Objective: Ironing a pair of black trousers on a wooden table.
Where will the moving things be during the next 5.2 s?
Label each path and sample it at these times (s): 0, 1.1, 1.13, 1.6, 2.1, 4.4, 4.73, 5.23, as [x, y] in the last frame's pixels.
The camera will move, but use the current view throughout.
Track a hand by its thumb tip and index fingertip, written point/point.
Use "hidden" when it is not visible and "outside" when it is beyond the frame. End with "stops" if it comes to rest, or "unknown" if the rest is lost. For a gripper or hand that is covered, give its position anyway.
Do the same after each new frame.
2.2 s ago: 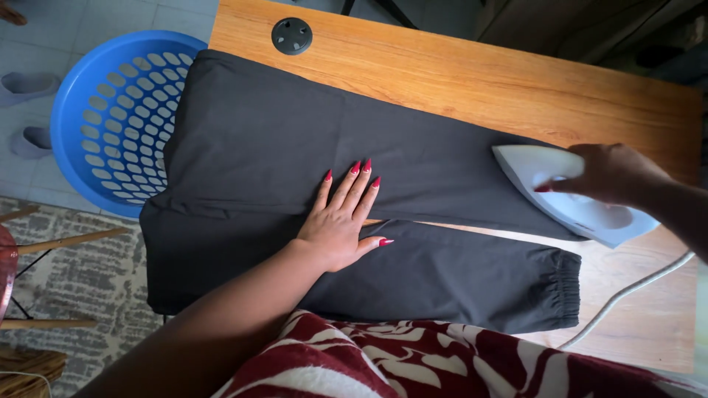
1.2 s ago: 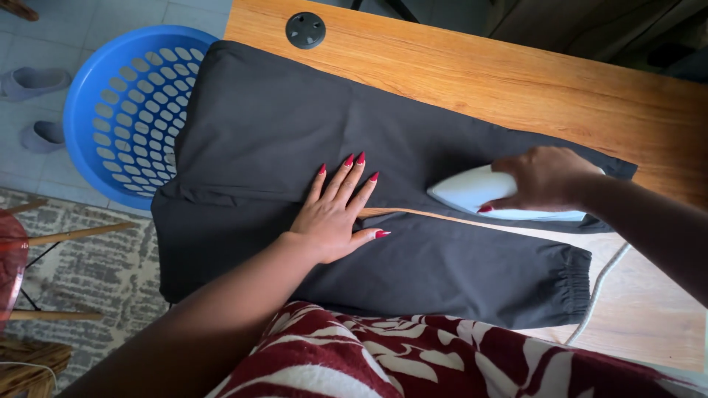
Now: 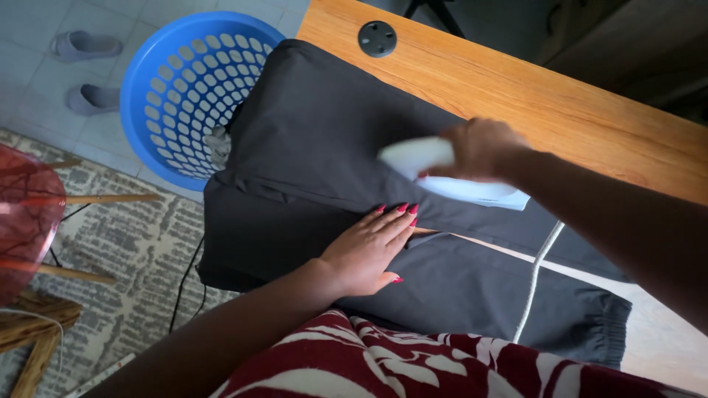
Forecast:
white electric iron: [456, 175] [385, 159] [384, 153] [439, 161] [511, 222] outside stops
black trousers: [387, 210] [387, 210] [387, 210] [387, 210] [387, 210] [387, 210] [398, 204] [404, 200]
left hand: [397, 278]/[411, 220] [360, 249]/[338, 193] [361, 249]/[338, 194] [359, 249]/[346, 195] [390, 246]/[397, 193] [378, 247]/[381, 204] [290, 211]/[281, 190] [274, 194]/[273, 172]
right hand: [420, 168]/[446, 137] [347, 171]/[371, 128] [345, 161]/[373, 121] [400, 149]/[442, 130] [472, 226]/[494, 185] outside [601, 320]/[619, 321] [548, 287]/[583, 251]

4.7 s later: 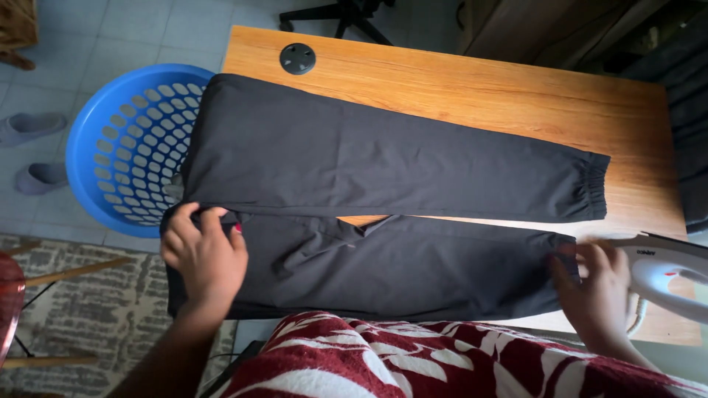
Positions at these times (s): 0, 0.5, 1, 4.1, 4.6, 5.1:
black trousers: [365, 208] [368, 203] [366, 195] outside [378, 138] [363, 156]
left hand: [240, 233]/[225, 215] [224, 222]/[218, 201] [202, 197]/[187, 167] outside [264, 184]/[264, 173] [250, 226]/[245, 218]
right hand: [555, 261]/[571, 258] [502, 244]/[521, 202] [512, 223]/[518, 188] unknown

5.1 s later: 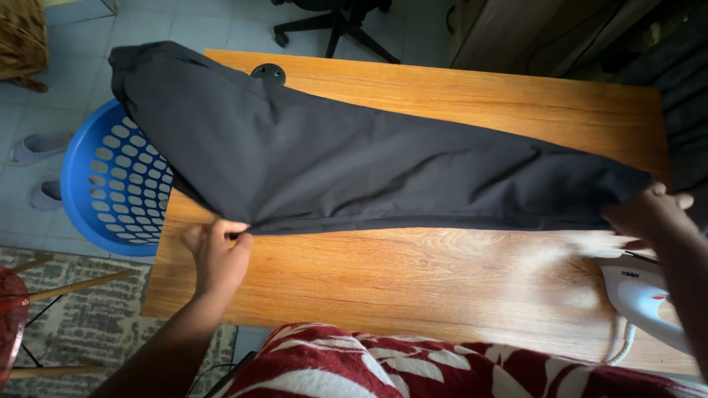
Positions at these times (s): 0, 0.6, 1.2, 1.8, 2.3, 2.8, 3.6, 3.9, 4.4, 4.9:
black trousers: [354, 164] [361, 168] [383, 157] [379, 192] [387, 204] [410, 193] [425, 178] [427, 172] [430, 167] [431, 168]
left hand: [245, 235]/[240, 227] [253, 224]/[248, 222] [249, 245]/[249, 235] [315, 275]/[319, 275] [175, 223]/[166, 229] [246, 195]/[224, 188] [188, 192]/[195, 193] [229, 185]/[242, 185] [194, 184]/[187, 182] [220, 151]/[219, 164]

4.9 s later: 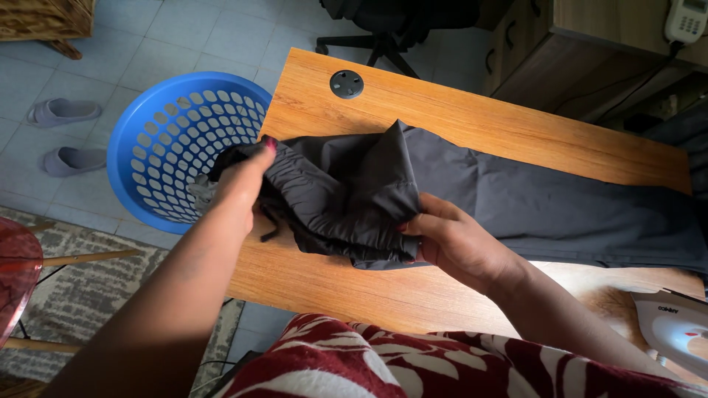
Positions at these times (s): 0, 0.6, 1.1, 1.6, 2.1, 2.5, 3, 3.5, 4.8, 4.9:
black trousers: [456, 196] [488, 199] [497, 200] [429, 188] [423, 198] [424, 197] [411, 195] [411, 191] [394, 203] [392, 204]
left hand: [271, 147]/[263, 158] [333, 161]/[323, 144] [352, 164]/[350, 144] [227, 117]/[205, 112] [257, 202]/[249, 212] [265, 183]/[267, 183] [235, 171]/[247, 178] [224, 181]/[238, 181] [302, 260]/[319, 287] [293, 244]/[310, 264]
right hand: [409, 222]/[387, 208] [416, 148]/[405, 152] [412, 134]/[398, 140] [434, 198]/[413, 208] [472, 246]/[459, 247] [483, 253]/[475, 252] [522, 252]/[510, 255] [580, 235]/[557, 258] [568, 275]/[549, 278] [576, 272]/[551, 273]

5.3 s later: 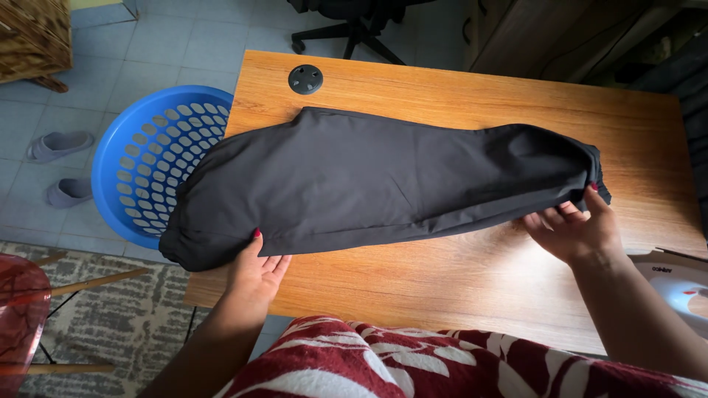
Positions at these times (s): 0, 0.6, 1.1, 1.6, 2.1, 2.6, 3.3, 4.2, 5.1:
black trousers: [382, 179] [395, 176] [400, 184] [396, 174] [398, 175] [398, 173] [400, 162] [402, 176] [393, 190]
left hand: [256, 231]/[269, 231] [257, 236]/[267, 236] [255, 233]/[264, 234] [235, 233]/[251, 247] [254, 234]/[275, 244] [208, 211]/[213, 211] [202, 197]/[215, 194] [213, 197]/[230, 204] [195, 233]/[205, 232]
right hand: [589, 191]/[548, 194] [684, 125]/[672, 120] [612, 210]/[620, 215] [580, 213]/[576, 224] [568, 190]/[546, 187] [587, 179]/[576, 171] [553, 196]/[529, 194] [580, 212]/[571, 223] [595, 217]/[601, 226]

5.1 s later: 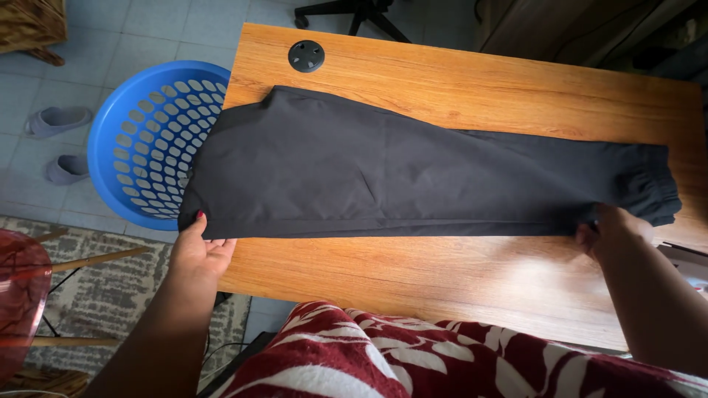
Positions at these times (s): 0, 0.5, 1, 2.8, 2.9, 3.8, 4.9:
black trousers: [398, 175] [402, 173] [402, 177] [433, 114] [424, 142] [410, 171] [445, 169]
left hand: [199, 213]/[209, 212] [213, 218]/[227, 241] [203, 233]/[210, 235] [240, 153]/[254, 140] [264, 184]/[276, 177] [282, 220]/[289, 212] [250, 138]/[234, 152]

